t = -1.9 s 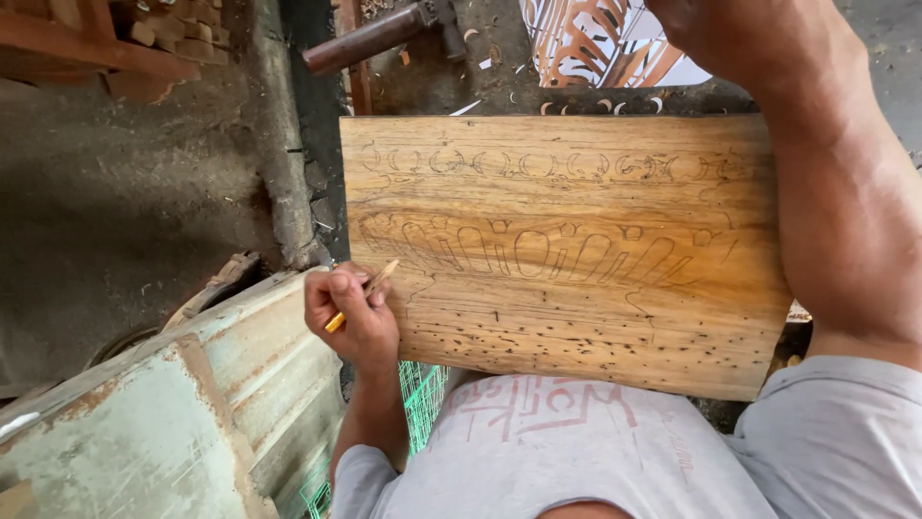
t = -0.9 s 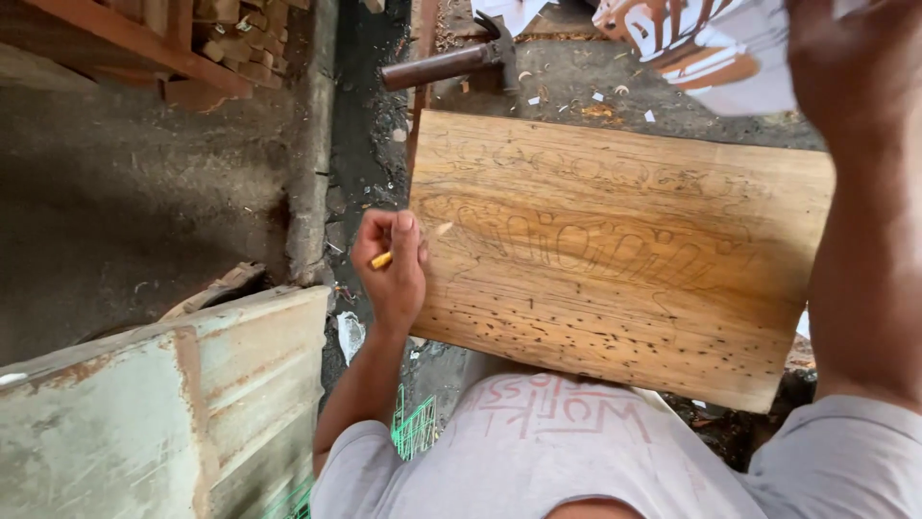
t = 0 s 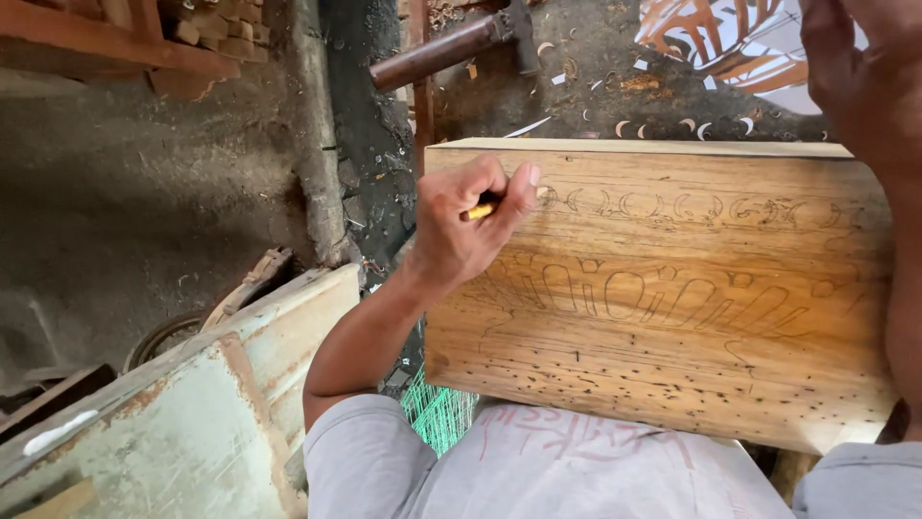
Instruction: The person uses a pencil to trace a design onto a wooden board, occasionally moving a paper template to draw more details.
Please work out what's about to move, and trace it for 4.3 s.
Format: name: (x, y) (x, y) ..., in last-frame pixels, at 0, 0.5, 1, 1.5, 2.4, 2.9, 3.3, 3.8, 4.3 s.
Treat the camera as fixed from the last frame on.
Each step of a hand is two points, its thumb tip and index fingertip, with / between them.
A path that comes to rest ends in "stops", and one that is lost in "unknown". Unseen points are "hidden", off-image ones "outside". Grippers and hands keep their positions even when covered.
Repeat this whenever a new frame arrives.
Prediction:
yellow pencil: (501, 205) (492, 206) (419, 206) (497, 217) (493, 218) (495, 217) (494, 217) (489, 219) (485, 218)
white and brown paper template: (738, 43) (731, 37) (736, 47) (739, 54) (732, 57) (724, 55) (726, 57) (731, 61) (720, 63)
left hand: (533, 176)/(501, 213) (518, 172)/(487, 211) (418, 172)/(417, 206) (526, 182)/(490, 222) (522, 192)/(482, 224) (526, 187)/(489, 221) (528, 192)/(489, 224) (522, 194)/(480, 224) (517, 192)/(475, 226)

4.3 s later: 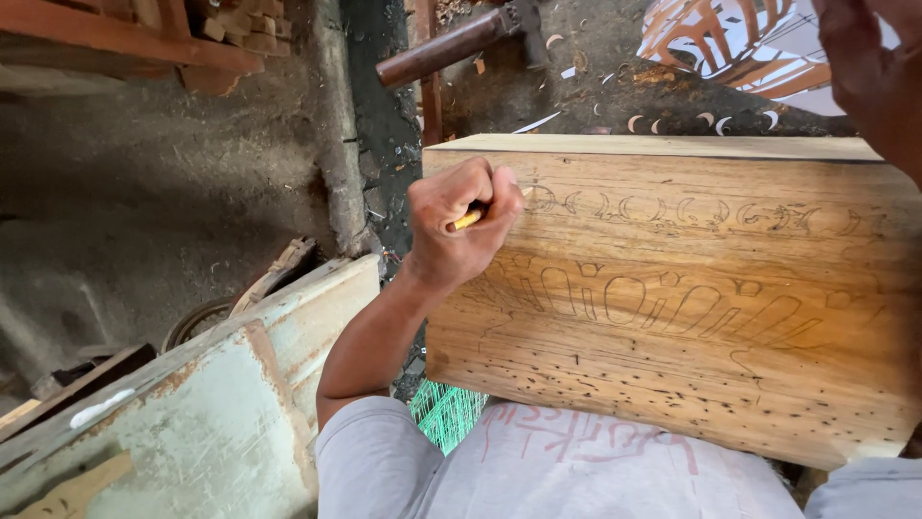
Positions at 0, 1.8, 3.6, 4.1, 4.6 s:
yellow pencil: (487, 211) (448, 252) (481, 225) (481, 224) (485, 234)
white and brown paper template: (742, 43) (686, 49) hidden hidden (730, 54)
left hand: (520, 183)/(477, 218) (472, 216)/(449, 251) (489, 183)/(467, 227) (497, 186)/(476, 224) (498, 194)/(473, 237)
right hand: (826, 39)/(816, 17) (790, 31)/(782, 34) unknown

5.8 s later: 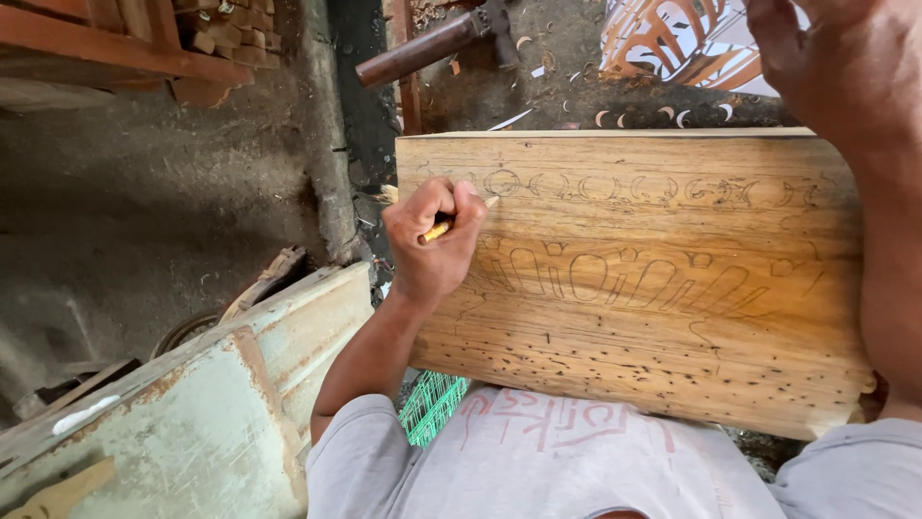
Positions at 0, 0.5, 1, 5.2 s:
yellow pencil: (458, 221) (443, 214) (457, 220) (509, 215)
left hand: (475, 185)/(450, 228) (463, 177)/(446, 217) (474, 186)/(456, 225) (535, 186)/(499, 223)

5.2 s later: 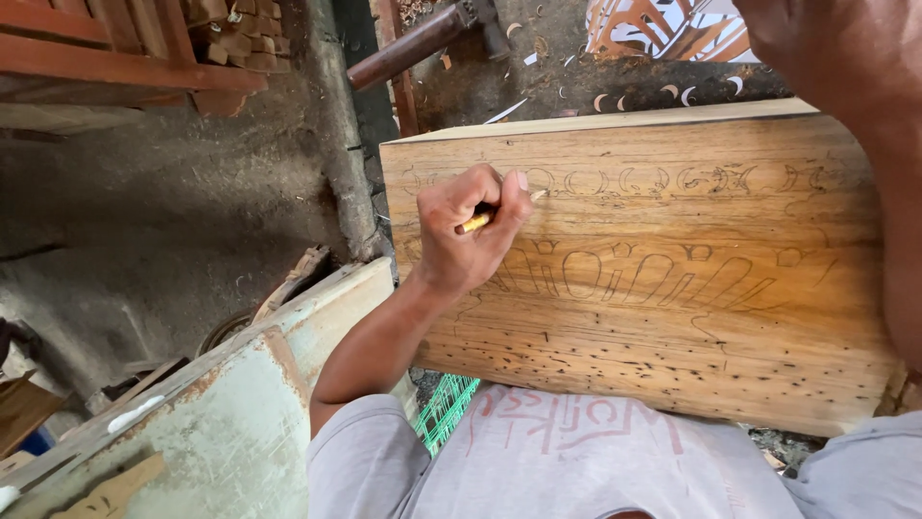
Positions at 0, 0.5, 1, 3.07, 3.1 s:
yellow pencil: (500, 213) (496, 218) (489, 220) stops
right hand: outside outside/(764, 10) outside/(763, 6) outside outside

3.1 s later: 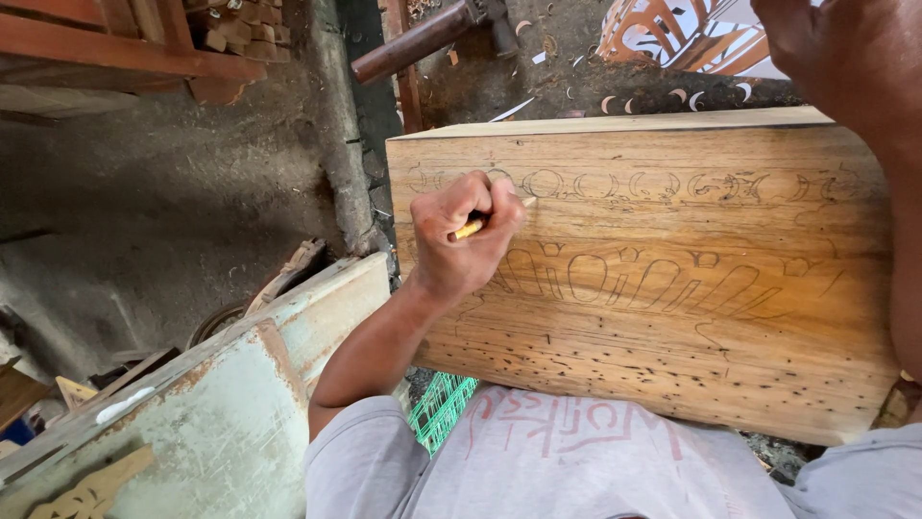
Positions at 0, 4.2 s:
yellow pencil: (490, 219) (539, 190)
white and brown paper template: (684, 33) (657, 21)
left hand: (522, 192)/(488, 228) (571, 157)/(536, 197)
right hand: outside outside/(814, 0)

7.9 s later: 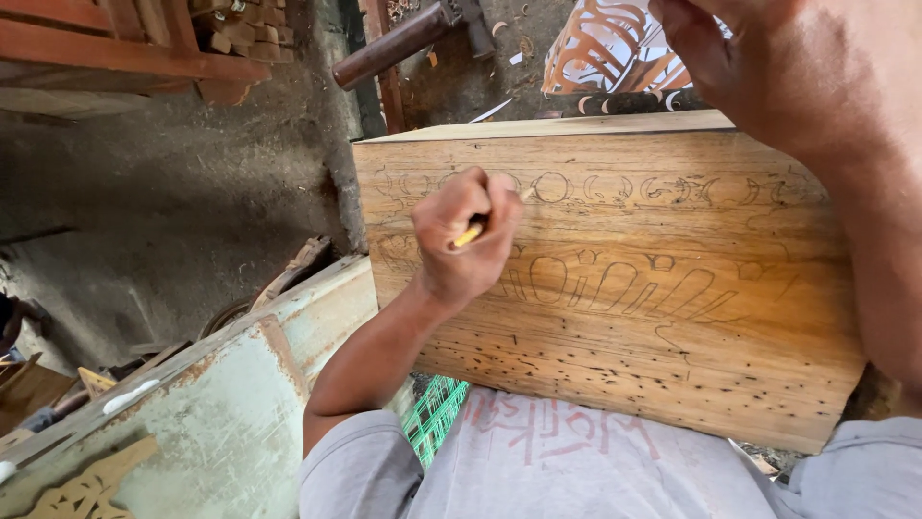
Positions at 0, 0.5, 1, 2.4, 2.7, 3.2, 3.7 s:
yellow pencil: (488, 221) (317, 202) (407, 216) (391, 227) (402, 228) (393, 227) (392, 228)
left hand: (519, 189)/(488, 224) (304, 170)/(311, 204) (411, 182)/(409, 219) (410, 195)/(395, 232) (403, 195)/(402, 234) (400, 188)/(392, 233) (388, 198)/(388, 238)

